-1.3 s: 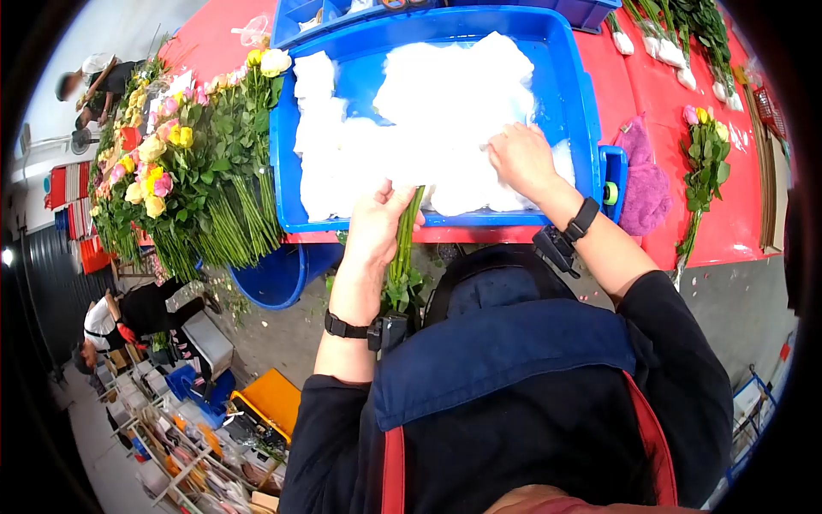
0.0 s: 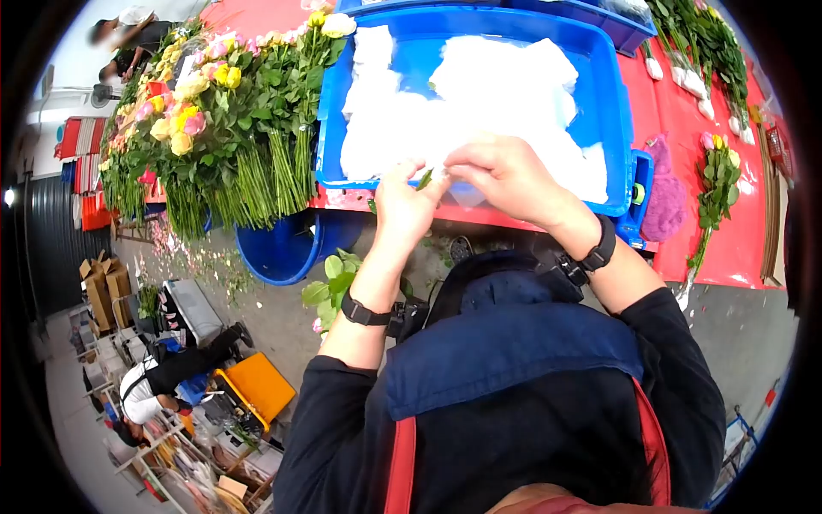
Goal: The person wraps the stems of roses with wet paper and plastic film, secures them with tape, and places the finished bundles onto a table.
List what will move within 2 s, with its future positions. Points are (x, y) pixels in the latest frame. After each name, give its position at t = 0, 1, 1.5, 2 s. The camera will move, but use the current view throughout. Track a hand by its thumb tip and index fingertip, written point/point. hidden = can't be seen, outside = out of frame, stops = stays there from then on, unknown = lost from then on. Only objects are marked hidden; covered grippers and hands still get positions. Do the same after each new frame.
bunch of roses with leafy stems: (360, 272) (335, 272) (354, 263) (456, 289)
clear plastic film sleeve: (460, 189) (366, 193) (382, 164) (506, 203)
left hand: (444, 177)/(423, 168) (349, 169)/(343, 156) (380, 194)/(374, 181) (518, 237)/(516, 197)
right hand: (462, 171)/(455, 165) (391, 212)/(389, 209) (368, 233)/(372, 233) (514, 222)/(513, 215)

